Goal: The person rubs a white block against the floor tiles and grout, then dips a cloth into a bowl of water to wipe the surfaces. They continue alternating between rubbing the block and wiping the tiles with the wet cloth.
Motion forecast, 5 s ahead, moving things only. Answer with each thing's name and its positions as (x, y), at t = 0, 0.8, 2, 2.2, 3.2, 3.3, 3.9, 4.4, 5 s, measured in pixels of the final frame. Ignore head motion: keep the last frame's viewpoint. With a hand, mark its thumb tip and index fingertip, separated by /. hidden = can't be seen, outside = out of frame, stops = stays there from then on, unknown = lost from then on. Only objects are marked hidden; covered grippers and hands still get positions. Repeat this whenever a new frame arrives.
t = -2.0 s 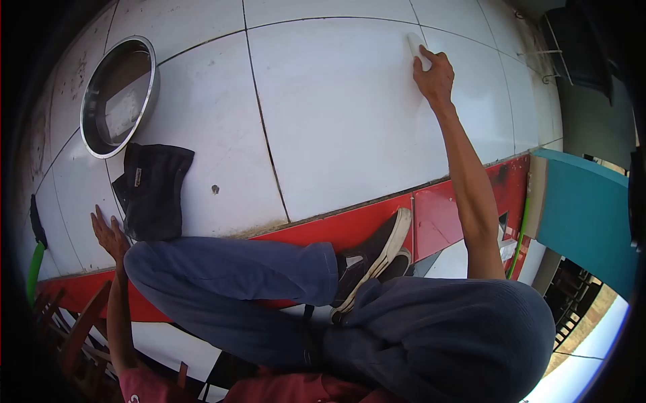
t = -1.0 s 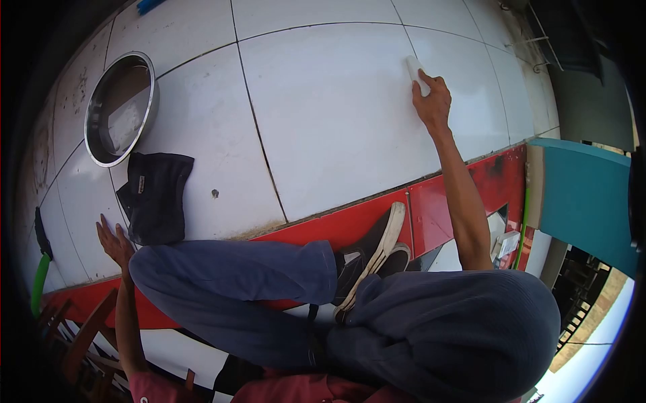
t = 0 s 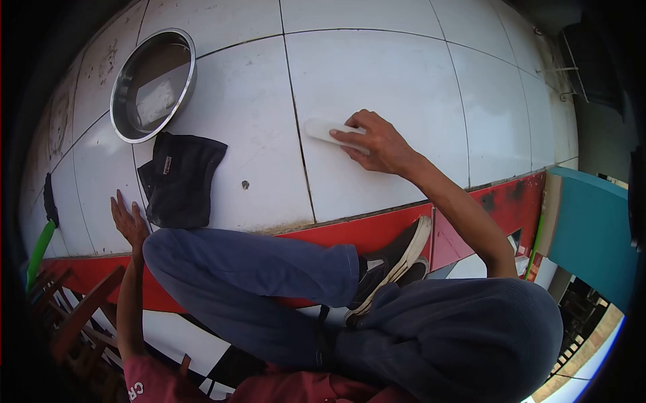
white block: (333, 133) (315, 112) (418, 139) (389, 175) (456, 174) (416, 179) (399, 187) (358, 201) (348, 205)
right hand: (348, 147)/(332, 136) (333, 120)/(318, 108) (423, 154)/(420, 139) (404, 187)/(392, 177) (467, 186)/(459, 176) (434, 189)/(420, 182) (424, 192)/(408, 186) (392, 201)/(369, 200) (379, 202)/(354, 206)

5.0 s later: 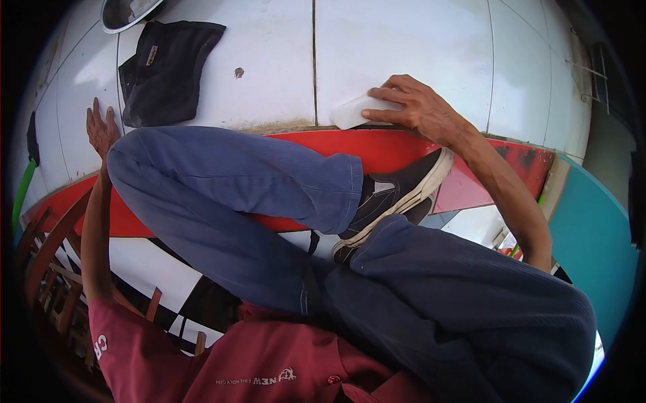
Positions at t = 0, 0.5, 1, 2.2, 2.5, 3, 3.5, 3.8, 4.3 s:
white block: (359, 111) (391, 111) (357, 99) outside outside (482, 67) (459, 70) (460, 73) (453, 73)
small white cloth: (141, 6) (141, 6) (141, 6) (141, 6) (141, 6) (141, 6) outside outside hidden
left hand: (109, 109)/(95, 99) (110, 111)/(95, 102) (109, 108)/(94, 99) (110, 109)/(94, 99) (109, 110)/(94, 99) (96, 44)/(94, 37) outside outside unknown
right hand: (396, 115)/(368, 112) (419, 124)/(391, 115) (384, 113)/(358, 104) outside (380, 1)/outside (490, 78)/(489, 62) (473, 80)/(464, 60) (478, 79)/(463, 67) (467, 78)/(456, 64)

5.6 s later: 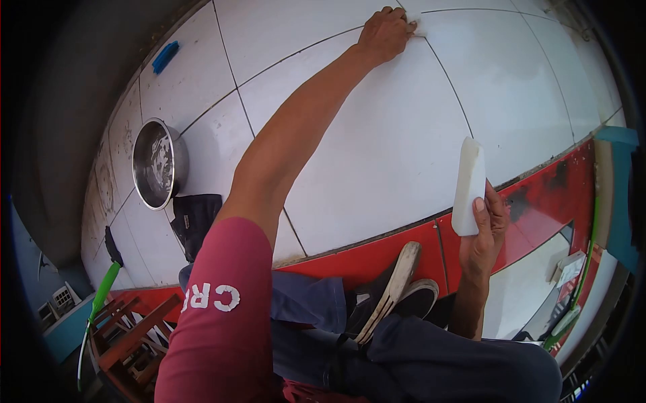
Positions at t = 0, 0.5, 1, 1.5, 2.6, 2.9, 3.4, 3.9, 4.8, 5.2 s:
white block: (468, 187) (469, 167) (481, 188) (452, 189) (439, 201) (446, 200) (428, 213) (446, 209) (487, 213) (443, 234)
small white cloth: (413, 22) (358, 206) (369, 39) (314, 211) (255, 84) (270, 72) (321, 257) (266, 79) (329, 76) (330, 254)
left hand: (410, 34)/(414, 30) (344, 199)/(353, 198) (359, 38)/(365, 37) (295, 208)/(304, 205) (237, 88)/(243, 81) (259, 78)/(264, 71) (307, 262)/(312, 257) (256, 85)/(259, 78) (315, 73)/(315, 67) (320, 251)/(324, 250)
right hand: (478, 201)/(479, 178) (479, 184)/(480, 158) (488, 203)/(492, 181) (457, 205)/(466, 177) (441, 218)/(450, 192) (446, 216)/(455, 193) (429, 229)/(439, 203) (446, 226)/(457, 203) (485, 227)/(498, 206) (440, 252)/(448, 230)

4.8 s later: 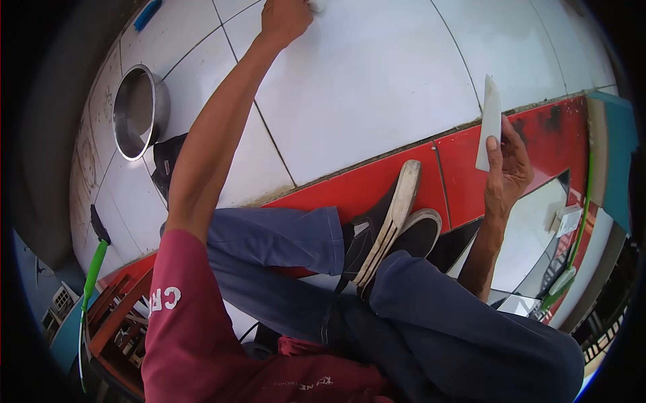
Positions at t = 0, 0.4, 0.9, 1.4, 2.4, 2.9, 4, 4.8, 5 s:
white block: (490, 123) (448, 140) (481, 153) (512, 133) (517, 141) (517, 155) (491, 160) (481, 144) (464, 137)
small white cloth: (317, 6) (318, 180) outside (429, 112) (465, 107) (349, 164) (195, 138) (140, 112) (140, 112)
left hand: (302, 3)/outside (310, 175)/(315, 174) outside (432, 114)/(436, 113) (458, 102)/(462, 103) (334, 169)/(347, 167) (165, 147)/(180, 137) (144, 174)/(124, 167) (179, 157)/(137, 149)
right hand: (490, 137)/(501, 117) (446, 161)/(453, 134) (471, 172)/(486, 149) (504, 151)/(521, 132) (513, 161)/(529, 142) (512, 173)/(528, 155) (495, 178)/(508, 153) (498, 155)/(481, 138) (479, 145)/(465, 126)

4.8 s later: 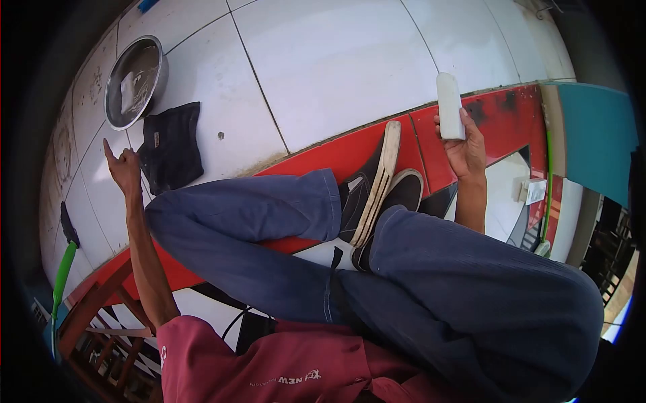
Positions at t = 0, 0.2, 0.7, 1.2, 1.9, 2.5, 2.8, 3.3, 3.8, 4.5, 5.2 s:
white block: (450, 106) (436, 99) (465, 88) (455, 87) (431, 91) (412, 78) (417, 76) (416, 73) (412, 73) stops
left hand: (131, 146)/(110, 138) (170, 130)/(127, 121) (155, 115)/(128, 148) (156, 113)/(131, 141) (157, 113)/(133, 141) unknown
right hand: (464, 110)/(449, 103) (449, 102)/(436, 94) (472, 92)/(467, 76) (461, 90)/(450, 80) (435, 100)/(429, 77) (413, 94)/(408, 73) (416, 88)/(412, 68) (416, 92)/(407, 70) (417, 93)/(404, 72) (413, 88)/(408, 65) (414, 89)/(406, 66)

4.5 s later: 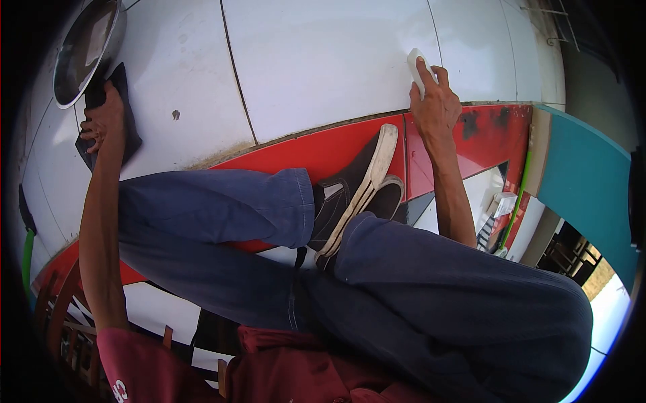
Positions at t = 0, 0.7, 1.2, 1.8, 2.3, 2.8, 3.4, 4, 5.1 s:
white block: (419, 70) (416, 71) (414, 74) (402, 78) (403, 81) (406, 95) stops
right hand: (416, 87)/(417, 61) (416, 89)/(415, 63) (416, 90)/(415, 64) (403, 96)/(397, 69) (406, 93)/(407, 66) (407, 98)/(409, 75) (407, 93)/(406, 73) stops

